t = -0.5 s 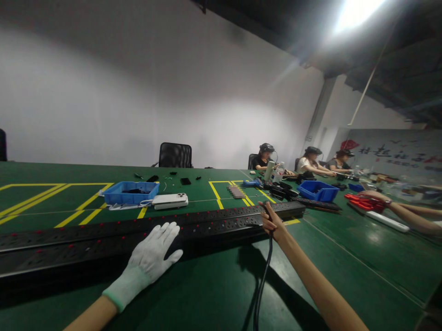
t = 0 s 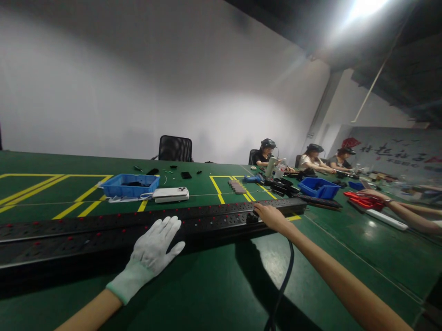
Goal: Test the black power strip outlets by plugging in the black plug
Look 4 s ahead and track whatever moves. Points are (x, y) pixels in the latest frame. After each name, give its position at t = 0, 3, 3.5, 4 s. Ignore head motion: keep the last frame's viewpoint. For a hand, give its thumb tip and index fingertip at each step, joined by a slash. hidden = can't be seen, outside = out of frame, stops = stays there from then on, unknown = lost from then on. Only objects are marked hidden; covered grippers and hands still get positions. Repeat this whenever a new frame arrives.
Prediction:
long black power strip: (135, 243) (151, 240) (123, 263) (131, 253)
black plug with cable: (257, 214) (261, 232) stops
right hand: (256, 210)/(254, 206) (283, 212)/(278, 213) (284, 226)/(279, 226) (270, 224)/(269, 207)

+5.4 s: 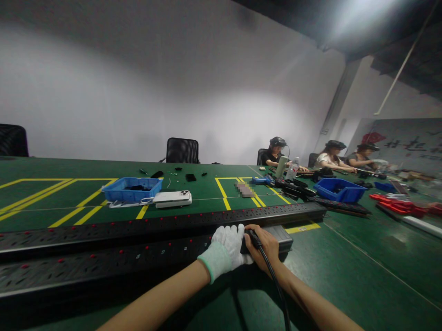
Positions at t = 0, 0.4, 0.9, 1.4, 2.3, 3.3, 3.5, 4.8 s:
long black power strip: (124, 269) (138, 263) (139, 263) (143, 261) (143, 262) (139, 260) (138, 262) (127, 267)
black plug with cable: (251, 239) (258, 230) (261, 233) (262, 232) (259, 224) (258, 226) (260, 229) (258, 233)
left hand: (254, 257)/(241, 226) (251, 257)/(243, 225) (248, 252)/(242, 228) (248, 247)/(244, 228) (245, 244)/(242, 228) (243, 249)/(242, 227) (243, 249)/(243, 227) (246, 252)/(243, 227)
right hand: (247, 235)/(247, 229) (248, 234)/(247, 229) (249, 239)/(247, 229) (246, 256)/(247, 228) (253, 242)/(248, 228) (249, 249)/(247, 228) (249, 248)/(246, 228) (249, 256)/(247, 228)

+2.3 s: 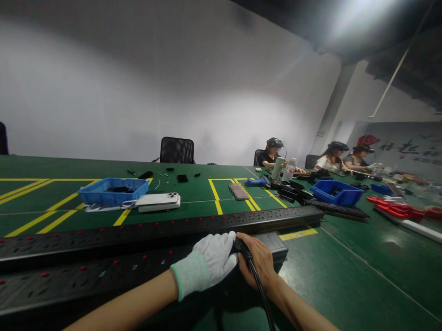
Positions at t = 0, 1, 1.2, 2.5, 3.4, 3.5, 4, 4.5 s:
long black power strip: (107, 281) (103, 279) (101, 281) (83, 290) (82, 292) stops
left hand: (233, 256)/(232, 235) (230, 261)/(231, 234) (231, 261)/(232, 234) (233, 265)/(233, 235) (232, 261)/(233, 235) stops
right hand: (242, 253)/(237, 236) (238, 261)/(236, 236) (238, 260)/(235, 237) (237, 270)/(236, 237) (237, 261)/(236, 237) (237, 261)/(236, 237) (234, 271)/(236, 238) (234, 264)/(235, 238)

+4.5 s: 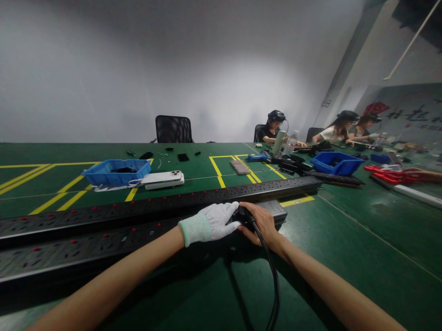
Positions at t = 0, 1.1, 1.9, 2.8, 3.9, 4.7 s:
black plug with cable: (242, 215) (259, 194) (228, 210) (224, 216) stops
left hand: (239, 224)/(237, 204) (230, 234)/(231, 206) (211, 237)/(218, 212) stops
right hand: (240, 226)/(240, 206) (259, 195)/(259, 188) (225, 214)/(223, 204) (229, 221)/(222, 207) stops

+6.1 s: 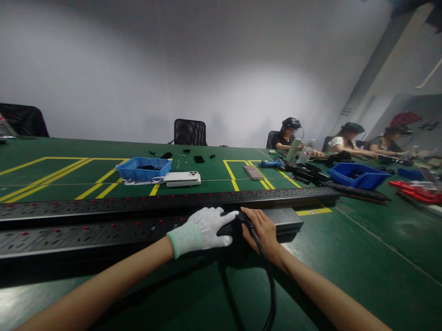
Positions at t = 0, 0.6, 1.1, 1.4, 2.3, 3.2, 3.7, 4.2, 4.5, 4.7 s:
long black power strip: (142, 241) (141, 239) (142, 238) (142, 240) (143, 239) (121, 241) (121, 240) (122, 241) (127, 240) (128, 240)
black plug with cable: (242, 217) (241, 217) (241, 216) (242, 216) (242, 217) (227, 211) (223, 210) (223, 220) stops
left hand: (230, 239)/(235, 212) (230, 238)/(236, 210) (231, 238)/(235, 211) (231, 238)/(236, 211) (231, 240)/(235, 211) (216, 240)/(220, 210) stops
right hand: (245, 223)/(241, 209) (245, 223)/(240, 209) (245, 223)/(241, 209) (245, 223)/(241, 209) (244, 222)/(241, 211) (230, 213)/(227, 206) (224, 212)/(221, 204) (225, 225)/(220, 212) stops

